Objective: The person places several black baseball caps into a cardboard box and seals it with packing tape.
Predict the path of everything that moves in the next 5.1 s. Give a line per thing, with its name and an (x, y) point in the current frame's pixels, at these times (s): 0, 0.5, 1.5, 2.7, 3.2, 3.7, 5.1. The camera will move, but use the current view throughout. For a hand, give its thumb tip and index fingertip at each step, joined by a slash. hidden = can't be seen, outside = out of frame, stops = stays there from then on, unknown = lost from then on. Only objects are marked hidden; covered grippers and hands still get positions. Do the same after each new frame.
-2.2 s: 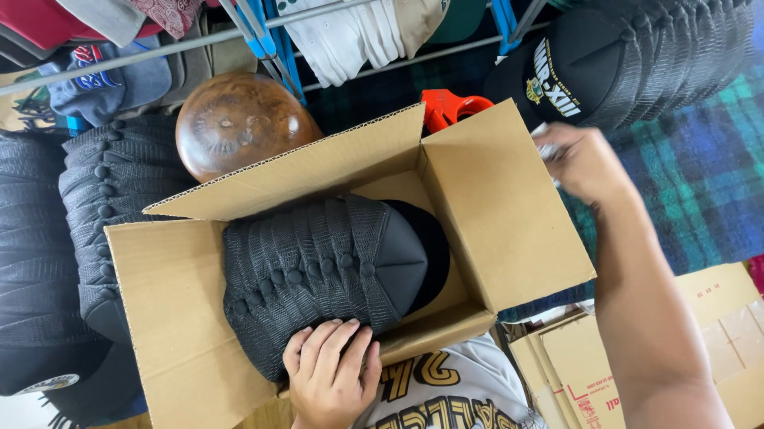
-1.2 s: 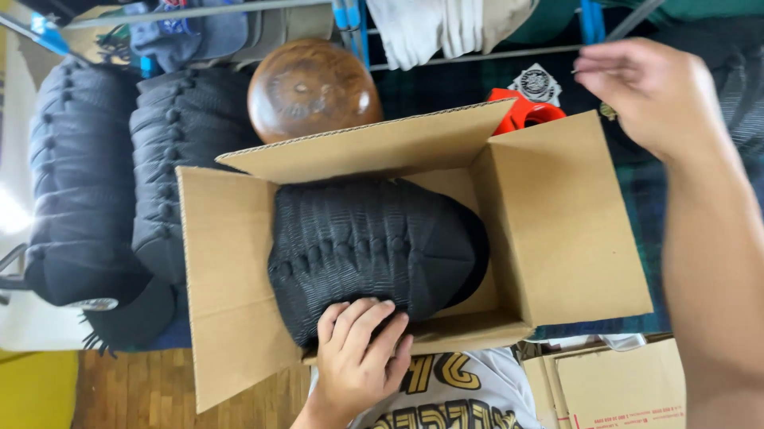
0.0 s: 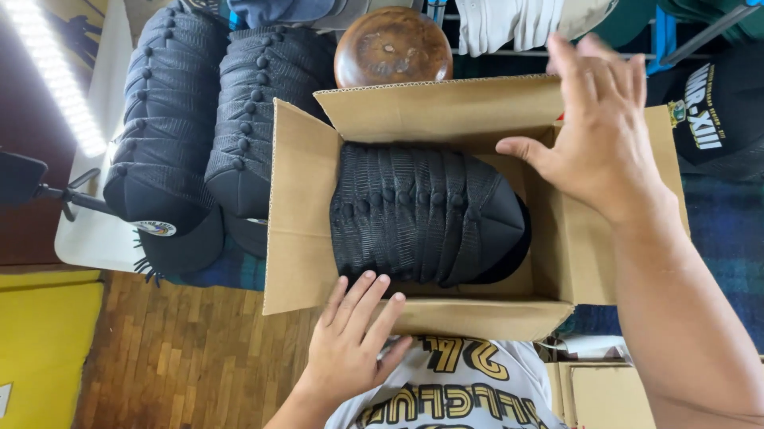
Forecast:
stack of black baseball caps: (427, 214) (427, 214) (427, 214) (422, 217) (456, 236) (458, 271) (458, 271)
left hand: (410, 338)/(402, 298) (450, 314)/(440, 247) (337, 156)/(336, 118) (335, 121)/(352, 83) (475, 190)/(457, 121) (494, 223)/(486, 162) (501, 235)/(514, 174)
right hand: (499, 146)/(550, 49) (536, 112)/(533, 102) (483, 226)/(479, 170) (417, 233)/(424, 165) (436, 215)/(440, 156) (668, 207)/(705, 180) (480, 245)/(482, 207)

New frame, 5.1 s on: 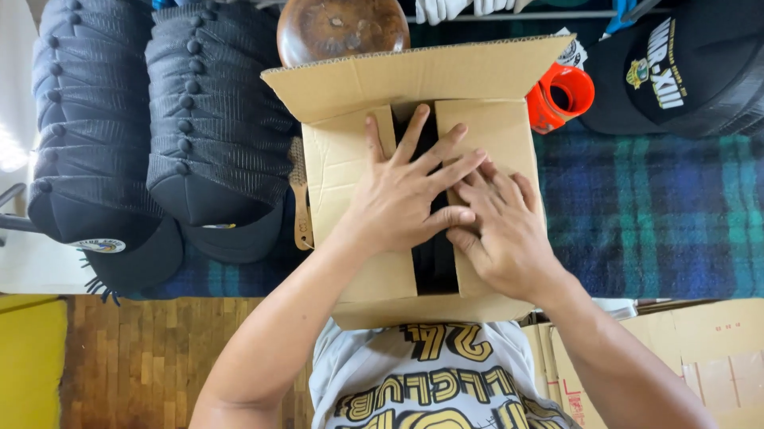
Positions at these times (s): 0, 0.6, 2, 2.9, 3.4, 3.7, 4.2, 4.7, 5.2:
brown cardboard box: (424, 197) (429, 209) (426, 193) (429, 200) (432, 201) (429, 196) (450, 207) (465, 203) (471, 205)
left hand: (476, 219)/(484, 153) (475, 212)/(479, 154) (470, 236)/(465, 169) (457, 221)/(407, 156) (451, 219)/(417, 177) (430, 236)/(395, 173) (456, 239)/(440, 166) (487, 223)/(520, 167) (491, 220)/(511, 171)
right hand: (455, 230)/(454, 189) (538, 307)/(557, 293) (456, 123)/(483, 6) (456, 187)/(442, 165) (410, 301)/(460, 208) (416, 302)/(467, 233) (480, 306)/(538, 258) (504, 286)/(542, 247) (459, 300)/(503, 175)

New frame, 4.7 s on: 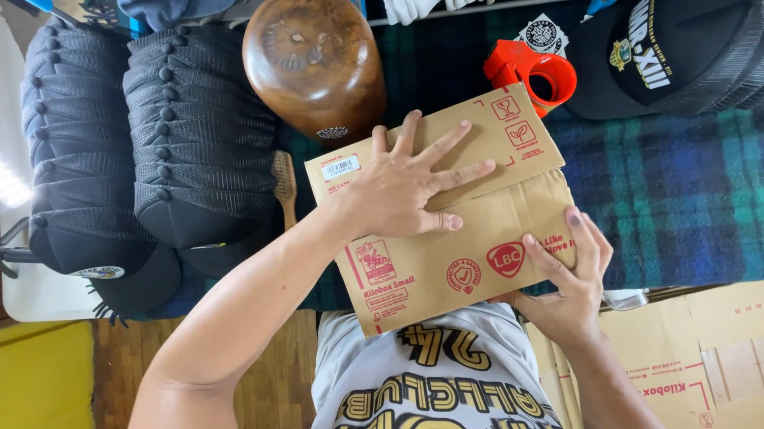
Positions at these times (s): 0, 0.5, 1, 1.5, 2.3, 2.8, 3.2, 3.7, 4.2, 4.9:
brown cardboard box: (444, 205) (448, 207) (440, 209) (442, 207) (445, 208) (440, 206) (505, 200) (507, 188) (501, 187) (514, 169)
red packing tape dispenser: (530, 75) (530, 75) (530, 75) (537, 48) (516, 155) (508, 142) (663, 180) (592, 236) (624, 200) (550, 209)
left hand: (465, 224)/(494, 165) (469, 220)/(486, 170) (472, 205)/(474, 152) (471, 202)/(475, 152) (451, 210)/(442, 158) (394, 229)/(376, 193) (472, 184)/(476, 137) (495, 136)/(521, 108) (524, 152)/(523, 96) (518, 109)/(524, 88)
right hand: (492, 285)/(525, 243) (445, 303)/(477, 174) (478, 233)/(493, 167) (539, 71)/(562, 81) (528, 193)/(509, 175) (533, 172)/(516, 166) (687, 222)/(664, 209) (613, 275)/(579, 267) (628, 247)/(593, 218) (568, 238)/(543, 244)

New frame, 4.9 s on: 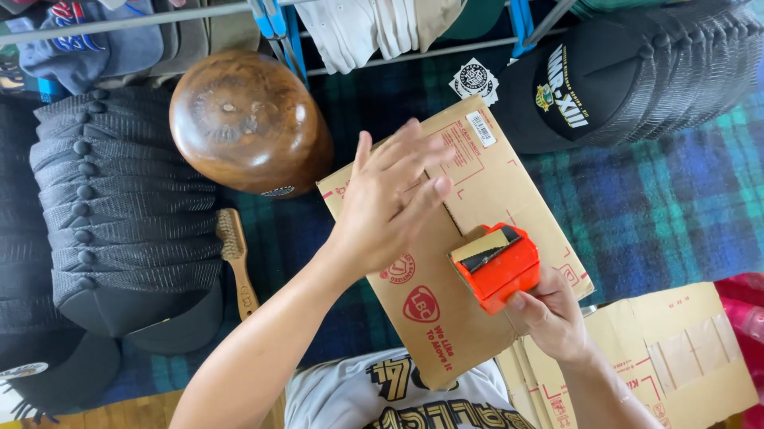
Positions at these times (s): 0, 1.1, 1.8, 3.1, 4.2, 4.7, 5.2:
red packing tape dispenser: (497, 266) (485, 253) (454, 198) (427, 154) (436, 150) (441, 166) (478, 226)
left hand: (454, 187)/(458, 160) (462, 195)/(464, 204) (429, 131)/(415, 154) (384, 131)/(386, 142) (473, 346)/(473, 275) (494, 350)/(516, 297) (502, 345)/(518, 303)
right hand: (515, 295)/(494, 297) (506, 294)/(487, 290) (478, 218)/(467, 227) (456, 142)/(453, 177) (450, 135)/(442, 164) (461, 153)/(456, 184) (496, 233)/(487, 247)

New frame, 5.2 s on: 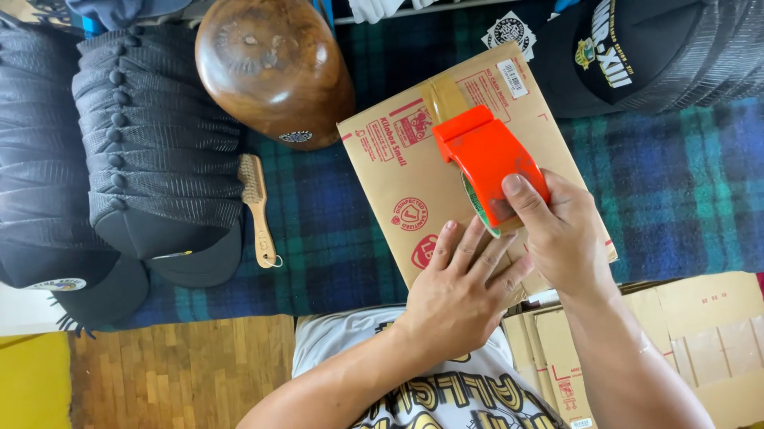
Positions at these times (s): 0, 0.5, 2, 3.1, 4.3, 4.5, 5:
red packing tape dispenser: (491, 167) (501, 186) (537, 276) (563, 370) (534, 354) (536, 351) (548, 351)
left hand: (508, 303)/(529, 260) (503, 295)/(525, 271) (483, 170)/(491, 119) (516, 191)/(525, 141) (530, 308)/(565, 295) (520, 312)/(546, 290) (510, 299)/(546, 280)
right hand: (510, 178)/(500, 197) (520, 193)/(520, 229) (560, 306)/(556, 326) (586, 407)/(585, 424) (542, 367)/(523, 374) (542, 362)/(537, 390) (549, 360)/(575, 410)

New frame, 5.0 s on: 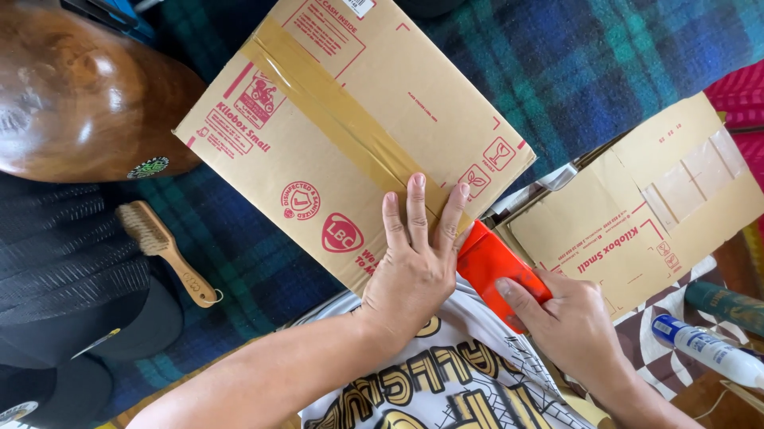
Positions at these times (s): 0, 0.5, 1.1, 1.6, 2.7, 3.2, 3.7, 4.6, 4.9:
brown cardboard box: (356, 131) (356, 129) (356, 132) (363, 145) (372, 138) (368, 148) (383, 138) (382, 144) (382, 144)
red packing tape dispenser: (501, 274) (500, 266) (613, 153) (585, 117) (612, 119) (592, 110) (605, 107) (524, 117) (463, 117)
left hand: (439, 242)/(469, 208) (434, 242)/(470, 208) (435, 243)/(474, 208) (330, 98)/(277, 26) (277, 198)/(227, 168) (268, 243)/(212, 195) (281, 246)/(256, 207) (305, 227)/(247, 204) (298, 219)/(243, 201)
right hand: (503, 284)/(543, 320) (485, 288)/(520, 306) (597, 182)/(615, 195) (551, 162)/(596, 134) (467, 79)/(482, 4) (569, 93)/(601, 81) (580, 133)/(642, 93) (505, 184)/(542, 96) (429, 186)/(470, 102)

